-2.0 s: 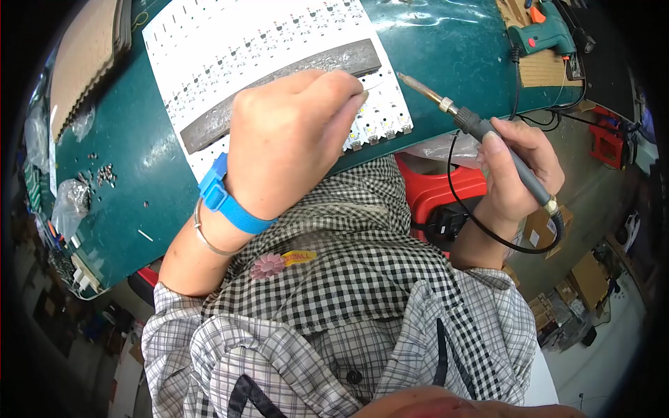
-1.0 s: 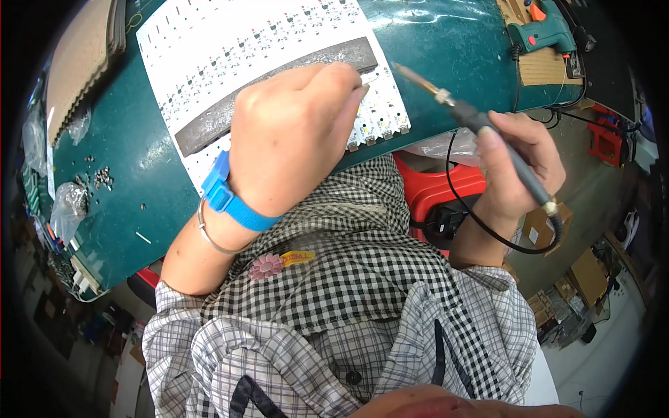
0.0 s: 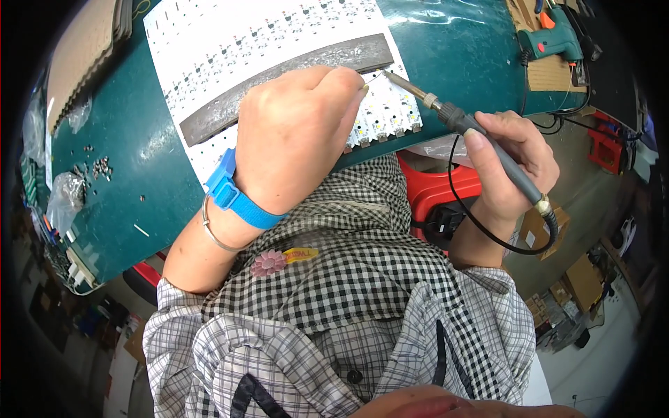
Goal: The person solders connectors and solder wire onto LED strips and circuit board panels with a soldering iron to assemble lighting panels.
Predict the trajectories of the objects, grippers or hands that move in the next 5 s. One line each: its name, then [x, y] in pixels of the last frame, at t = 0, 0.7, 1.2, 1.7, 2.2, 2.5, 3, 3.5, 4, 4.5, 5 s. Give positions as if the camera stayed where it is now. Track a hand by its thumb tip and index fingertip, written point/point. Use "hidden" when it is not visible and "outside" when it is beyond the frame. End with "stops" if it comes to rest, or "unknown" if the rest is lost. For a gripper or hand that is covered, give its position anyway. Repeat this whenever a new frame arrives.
grey soldering iron: [467, 126] [461, 128] [454, 126] [476, 132] [442, 129] [439, 134] [464, 137] [427, 137] [419, 140] [454, 139] [424, 135]
thin solder wire: [371, 80] [346, 89] [355, 85] [338, 91] [337, 92] [340, 90] [322, 98] [321, 98] [324, 94] [305, 103] [323, 96]
left hand: [357, 95]/[347, 94] [330, 105]/[324, 104] [335, 99]/[332, 93] [319, 105]/[310, 102] [319, 104]/[318, 98] [325, 104]/[321, 98] [304, 106]/[297, 106] [299, 112]/[299, 105] [308, 110]/[307, 104] [289, 114]/[280, 112] [309, 109]/[305, 103]
right hand: [469, 132]/[481, 114] [466, 133]/[478, 117] [456, 130]/[470, 116] [485, 139]/[499, 122] [445, 132]/[459, 118] [436, 136]/[455, 122] [475, 146]/[484, 125] [430, 142]/[444, 125] [416, 145]/[437, 130] [473, 150]/[481, 124] [428, 142]/[443, 124]

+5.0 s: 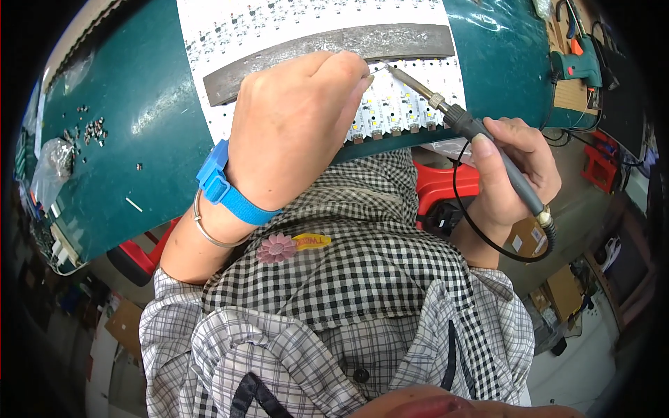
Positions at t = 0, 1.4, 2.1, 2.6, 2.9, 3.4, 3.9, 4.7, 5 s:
grey soldering iron: [471, 129] [615, 74] [462, 134] [461, 131] [461, 133] [454, 139] [449, 138] [445, 140] [443, 142]
thin solder wire: [376, 71] [337, 115] [354, 82] [354, 79] [354, 79] [358, 77] [337, 83] [341, 83] [318, 89]
left hand: [358, 82]/[357, 75] [308, 134]/[309, 126] [331, 98]/[334, 89] [331, 93]/[331, 83] [331, 92]/[334, 82] [342, 97]/[338, 90] [311, 98]/[309, 94] [318, 96]/[312, 92] [294, 103]/[292, 97]

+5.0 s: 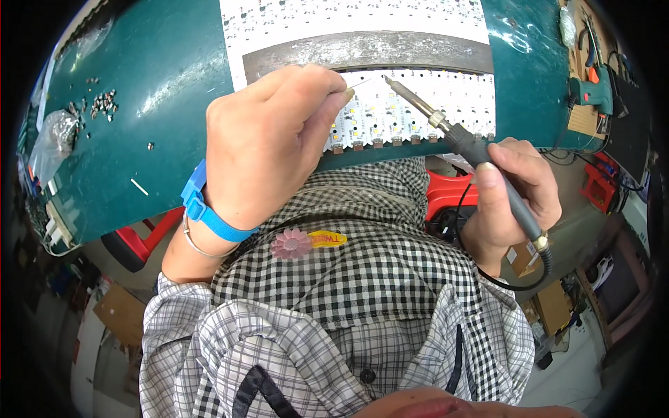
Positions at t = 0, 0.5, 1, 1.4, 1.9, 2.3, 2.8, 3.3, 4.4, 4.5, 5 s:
grey soldering iron: [474, 152] [456, 151] [477, 155] [446, 147] [438, 151] [454, 150] [429, 148] [425, 155] [472, 148] [473, 144] [418, 150]
thin solder wire: [360, 84] [364, 79] [334, 84] [344, 83] [348, 85] [319, 92] [328, 87] [327, 90] [316, 100] [293, 101] [306, 92]
left hand: [332, 95]/[333, 88] [345, 94]/[344, 87] [316, 91]/[313, 87] [324, 94]/[324, 90] [329, 96]/[327, 89] [301, 104]/[296, 98] [309, 100]/[308, 93] [307, 101]/[301, 98] [301, 114]/[288, 109] [287, 108]/[276, 105] [289, 104]/[286, 98]
right hand: [473, 164]/[495, 145] [450, 162]/[477, 147] [479, 166]/[505, 150] [446, 158]/[469, 141] [434, 161]/[461, 144] [456, 167]/[480, 149] [424, 158]/[450, 143] [421, 168]/[449, 149] [487, 185]/[512, 143] [471, 184]/[507, 142] [412, 167]/[439, 141]

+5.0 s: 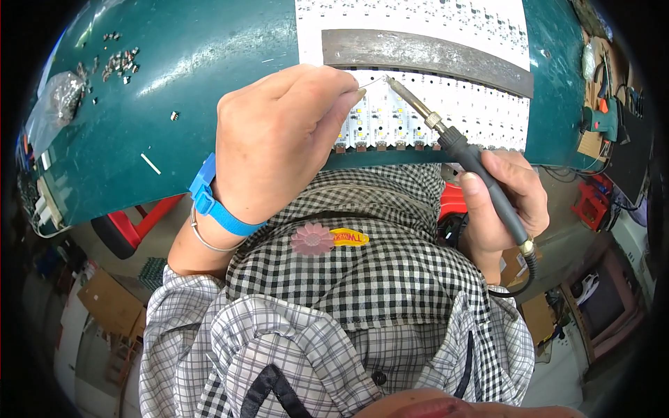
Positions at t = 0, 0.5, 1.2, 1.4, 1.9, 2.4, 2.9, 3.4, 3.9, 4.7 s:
grey soldering iron: [466, 157] [463, 157] [483, 162] [466, 159] [445, 157] [443, 157] [441, 157] [428, 154] [427, 155] [413, 151]
thin solder wire: [369, 84] [372, 82] [353, 80] [339, 81] [352, 82] [353, 79] [327, 83] [332, 79] [332, 78] [310, 81]
left hand: [347, 93]/[349, 86] [350, 93]/[350, 85] [330, 88]/[319, 82] [317, 90]/[311, 85] [335, 89]/[334, 84] [337, 88]/[336, 81] [311, 92]/[309, 85] [318, 86]/[315, 81] [315, 85]/[313, 80] [297, 89]/[294, 82]
right hand: [458, 172]/[488, 151] [455, 172]/[483, 154] [475, 181]/[507, 163] [461, 179]/[493, 158] [438, 171]/[469, 154] [435, 175]/[467, 155] [434, 174]/[466, 153] [418, 169]/[449, 148] [416, 173]/[448, 154] [412, 165]/[432, 142]

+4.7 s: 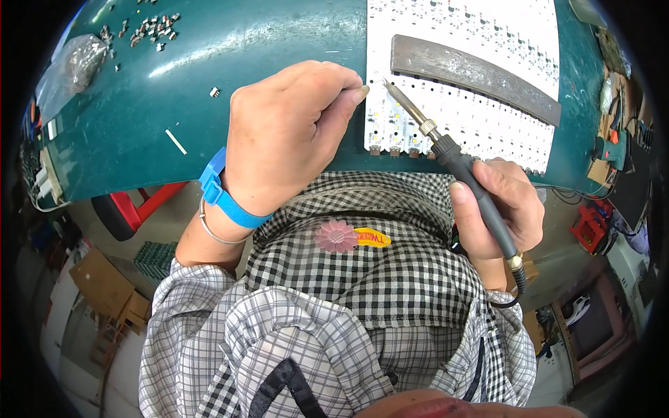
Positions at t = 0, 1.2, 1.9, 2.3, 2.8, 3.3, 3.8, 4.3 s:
grey soldering iron: [459, 167] [515, 181] [460, 163] [498, 172] [607, 184] [622, 110] [539, 61] [540, 68]
thin solder wire: [371, 85] [351, 73] [376, 77] [345, 71] [351, 61] [328, 54] hidden hidden
dark flat metal bar: [484, 75] [484, 75] [484, 75] [484, 75] [484, 75] [484, 75] [459, 75] [485, 62]
white LED circuit panel with tan back: [481, 53] [481, 53] [481, 53] [481, 53] [481, 53] [481, 53] [481, 53] [483, 32]
left hand: [356, 90]/[356, 83] [328, 83]/[327, 75] [361, 83]/[362, 75] [322, 80]/[321, 72] [335, 67]/[329, 63] [317, 68]/[310, 61] [345, 79]/[338, 69] [364, 72]/[357, 64]
right hand: [454, 180]/[479, 162] [508, 199]/[537, 178] [450, 175]/[481, 161] [490, 190]/[521, 173] [611, 202]/[617, 193] unknown

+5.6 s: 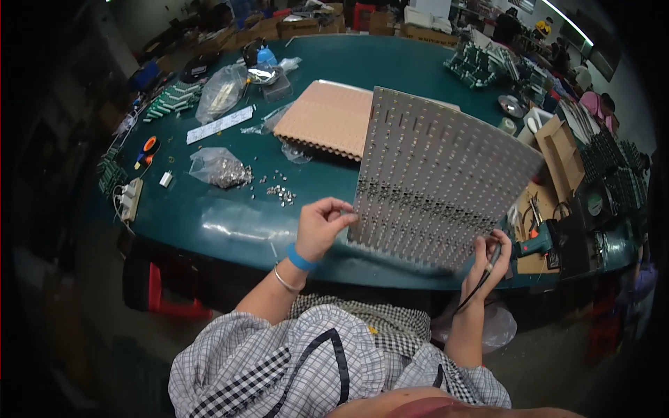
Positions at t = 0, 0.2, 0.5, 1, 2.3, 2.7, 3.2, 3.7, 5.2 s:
grey soldering iron: [494, 256] [480, 258] [493, 251] [494, 256] [497, 255] [501, 256] [492, 252] [495, 257] [503, 256]
white LED circuit panel with tan back: [439, 180] [427, 228] [398, 294] [396, 305] [398, 314] [401, 316] [390, 313] [391, 311] [400, 312]
left hand: [355, 217]/[351, 212] [344, 222]/[341, 217] [337, 240]/[340, 232] [336, 239]/[338, 233] [341, 239]/[342, 226] [343, 239]/[342, 227] [341, 239]/[345, 229] [335, 241]/[340, 231] [344, 238]/[346, 230]
right hand: [480, 238]/[493, 231] [471, 243]/[476, 243] [459, 276]/[470, 262] [460, 281]/[475, 260] [466, 279]/[478, 260] [470, 280]/[481, 260] [457, 278]/[473, 259] [460, 277]/[475, 259] [477, 270]/[478, 258]

